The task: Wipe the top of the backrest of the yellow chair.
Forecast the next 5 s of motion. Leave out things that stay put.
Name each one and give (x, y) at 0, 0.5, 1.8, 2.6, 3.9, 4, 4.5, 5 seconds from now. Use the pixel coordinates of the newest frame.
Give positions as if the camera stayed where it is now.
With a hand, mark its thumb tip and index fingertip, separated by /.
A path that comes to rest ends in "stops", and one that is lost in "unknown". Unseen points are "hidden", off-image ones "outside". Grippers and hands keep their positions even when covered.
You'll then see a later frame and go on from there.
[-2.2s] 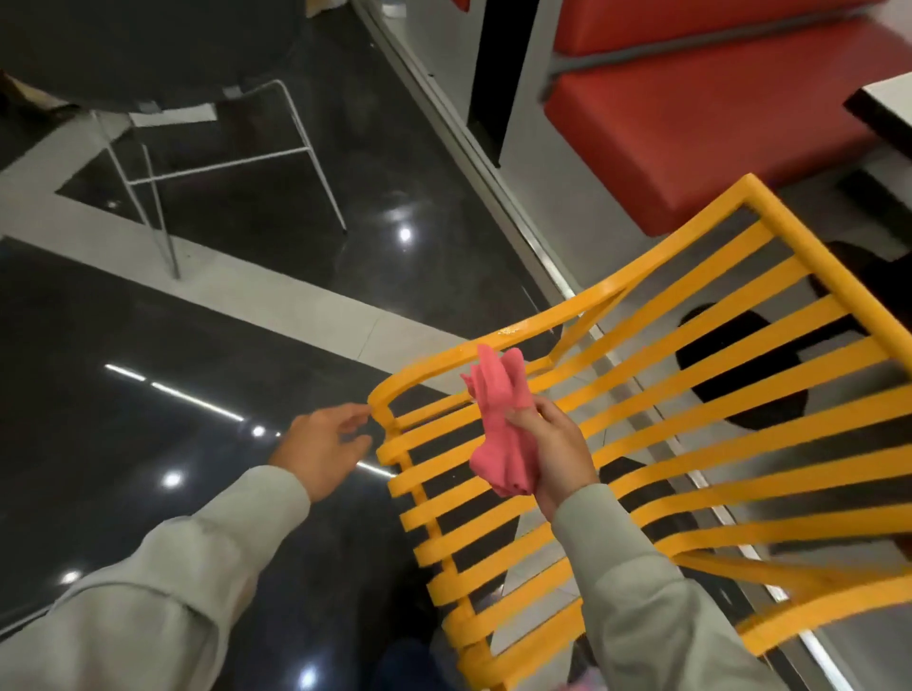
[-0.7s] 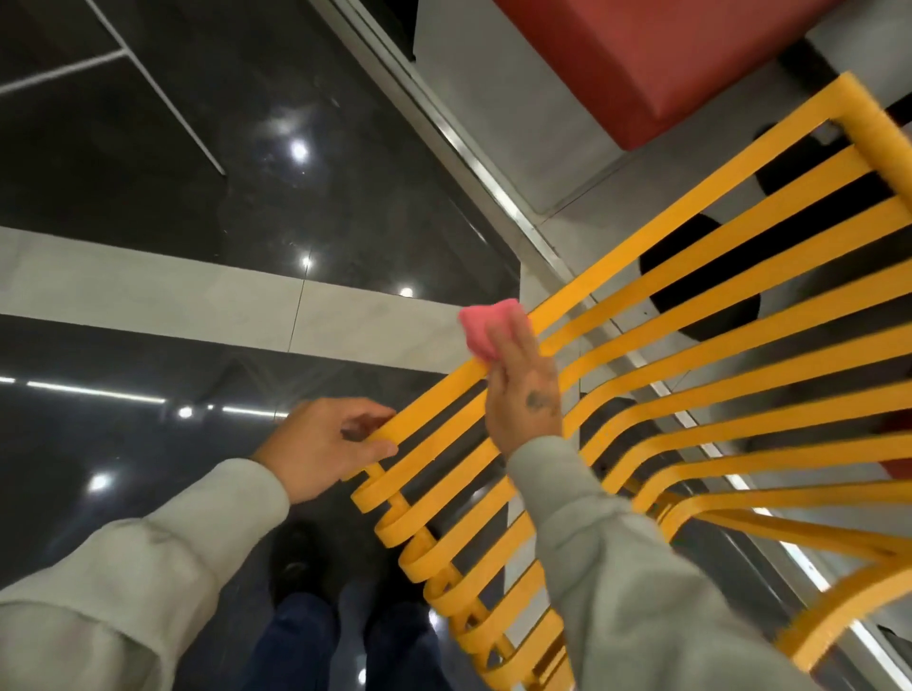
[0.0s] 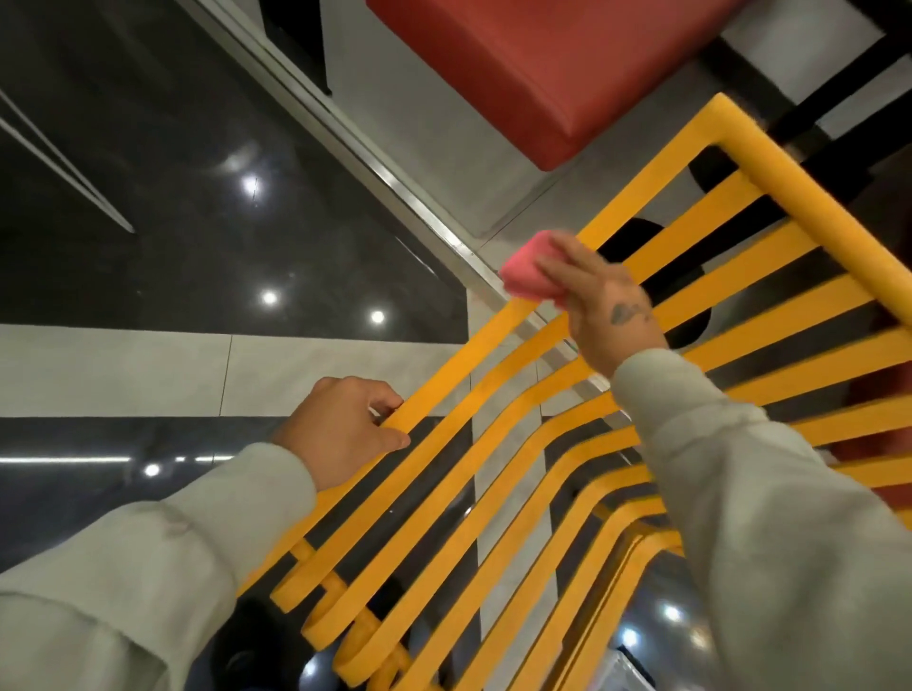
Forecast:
pink cleaning cloth: (533, 268) (424, 379) (576, 236) (599, 323) (794, 213) (833, 110) (837, 250) (861, 270)
left hand: (410, 430)/(410, 413) (413, 429)/(402, 417) (416, 421)/(418, 408) (465, 369)/(478, 335) (483, 323)/(485, 319) (546, 261)/(556, 241) (755, 180)/(810, 163) (788, 201)/(814, 184)
right hand: (575, 292)/(540, 257) (479, 422)/(430, 372) (621, 293)/(581, 221) (624, 339)/(615, 287) (871, 185)/(809, 158) (909, 103)/(892, 32) (849, 252)/(869, 221) (881, 258)/(894, 260)

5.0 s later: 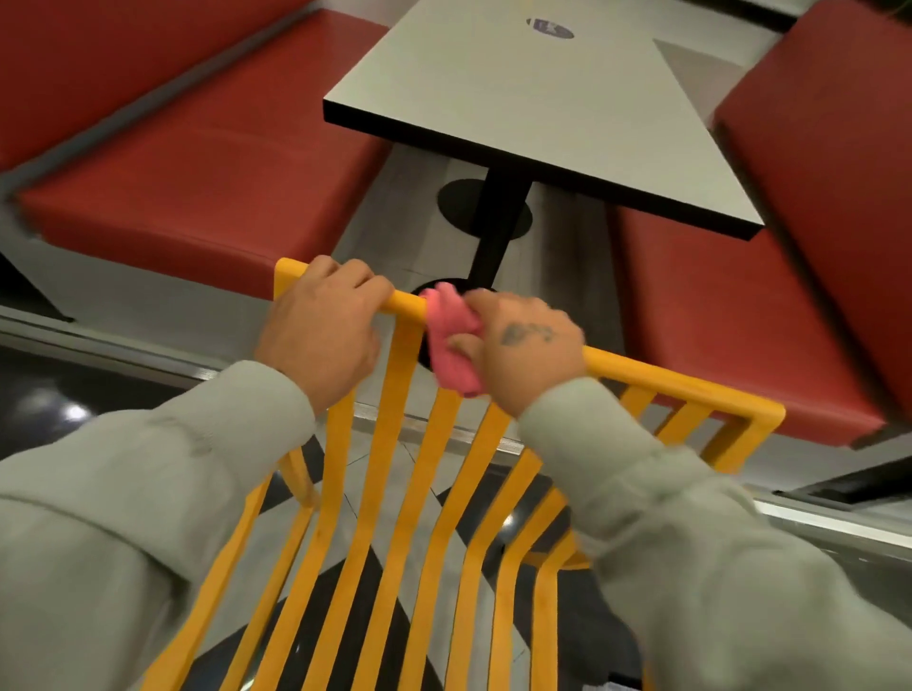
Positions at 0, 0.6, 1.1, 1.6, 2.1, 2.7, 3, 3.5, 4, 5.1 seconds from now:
pink cleaning cloth: (450, 336) (692, 405) (631, 388) (732, 412) (505, 352) (294, 278) (385, 313) (619, 383) (715, 487) (745, 445)
left hand: (366, 316)/(382, 294) (513, 334)/(521, 309) (516, 321)/(514, 310) (503, 326)/(506, 310) (448, 312)/(462, 302) (278, 291)/(292, 271) (274, 289)/(288, 266) (525, 334)/(543, 324) (715, 393)/(724, 373) (704, 388)/(721, 366)
right hand: (449, 326)/(469, 316) (691, 415)/(698, 367) (601, 361)/(616, 367) (731, 403)/(717, 392) (492, 334)/(488, 317) (313, 310)/(303, 249) (388, 314)/(405, 279) (637, 386)/(633, 349) (729, 474)/(717, 458) (752, 442)/(750, 406)

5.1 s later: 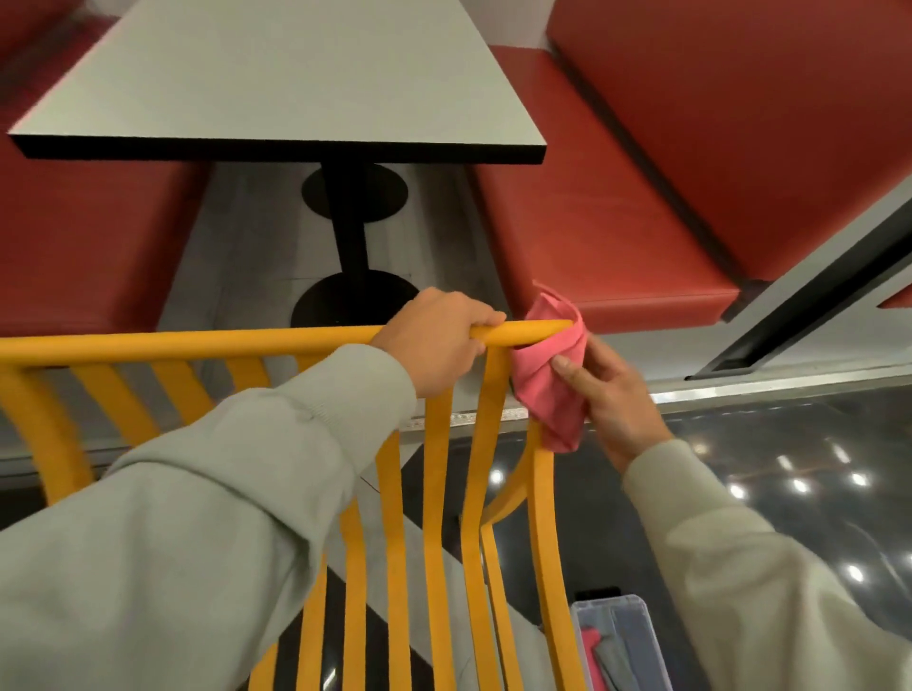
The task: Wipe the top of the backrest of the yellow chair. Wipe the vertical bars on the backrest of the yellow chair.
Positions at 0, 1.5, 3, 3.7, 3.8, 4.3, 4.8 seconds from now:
pink cleaning cloth: (551, 370) (54, 373) (60, 672) outside outside outside outside
left hand: (486, 332)/(503, 304) outside outside outside outside outside outside
right hand: (550, 367)/(552, 331) outside/(28, 442) (89, 613)/(54, 634) outside outside outside outside

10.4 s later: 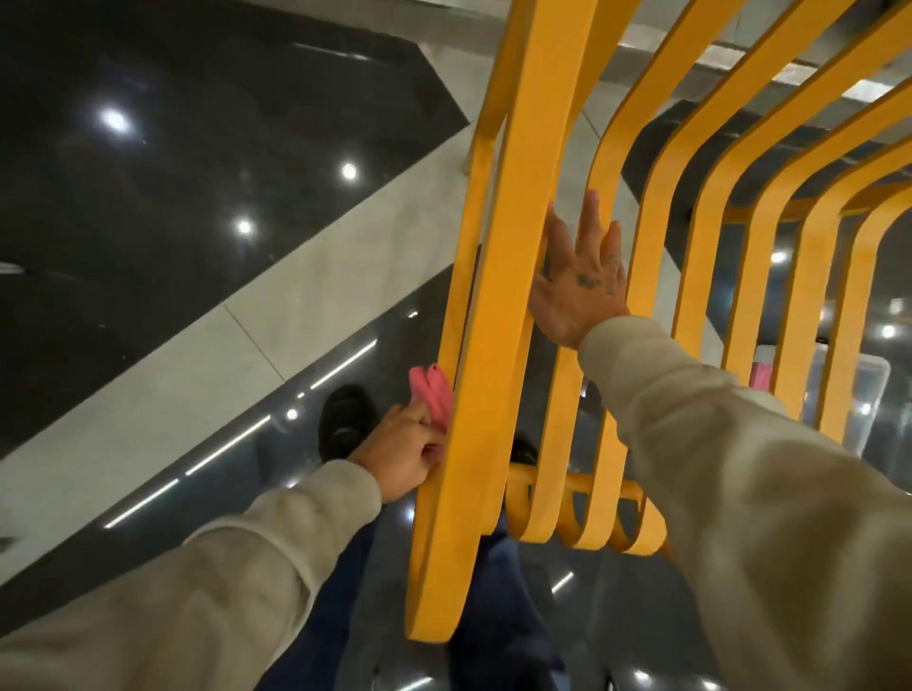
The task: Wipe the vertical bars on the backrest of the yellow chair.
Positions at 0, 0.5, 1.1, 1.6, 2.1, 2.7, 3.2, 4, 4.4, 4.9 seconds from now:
pink cleaning cloth: hidden (434, 552) (470, 426) (493, 391) outside outside outside hidden (650, 81) hidden
right hand: (506, 266)/(543, 208) (509, 350)/(533, 295) (511, 382)/(502, 335) (510, 377)/(505, 328) (500, 386)/(540, 296) (493, 398)/(545, 295) outside unknown

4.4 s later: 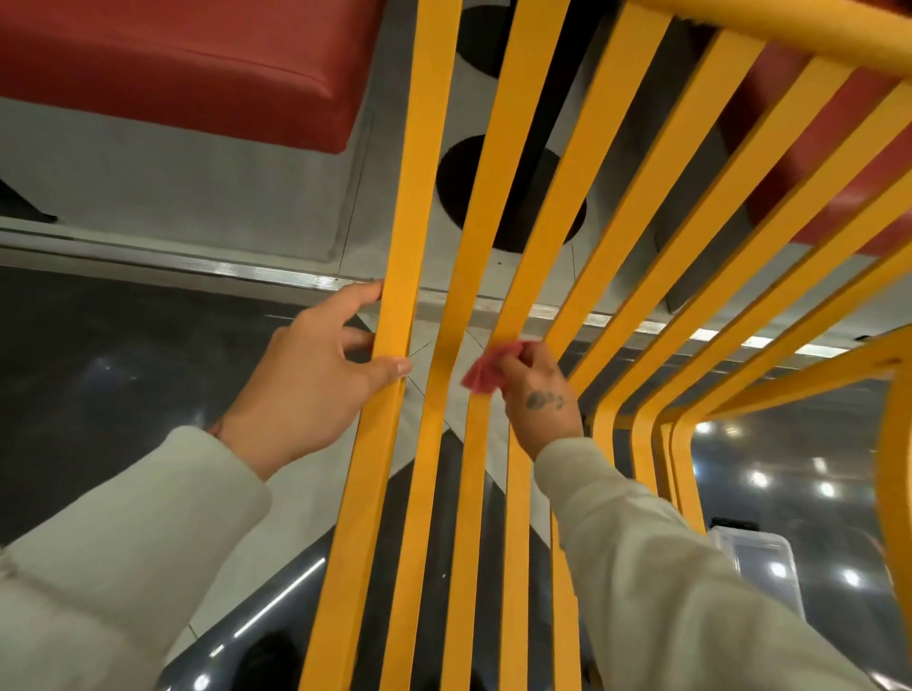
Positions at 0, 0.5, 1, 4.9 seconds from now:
pink cleaning cloth: (492, 368) (606, 74) (502, 327) (360, 538)
left hand: (413, 360)/(397, 283) (413, 365)/(394, 287) (409, 369)/(398, 294) (368, 587)/(391, 544)
right hand: (515, 384)/(494, 367) (637, 90)/(642, 41) (510, 320)/(492, 301) unknown

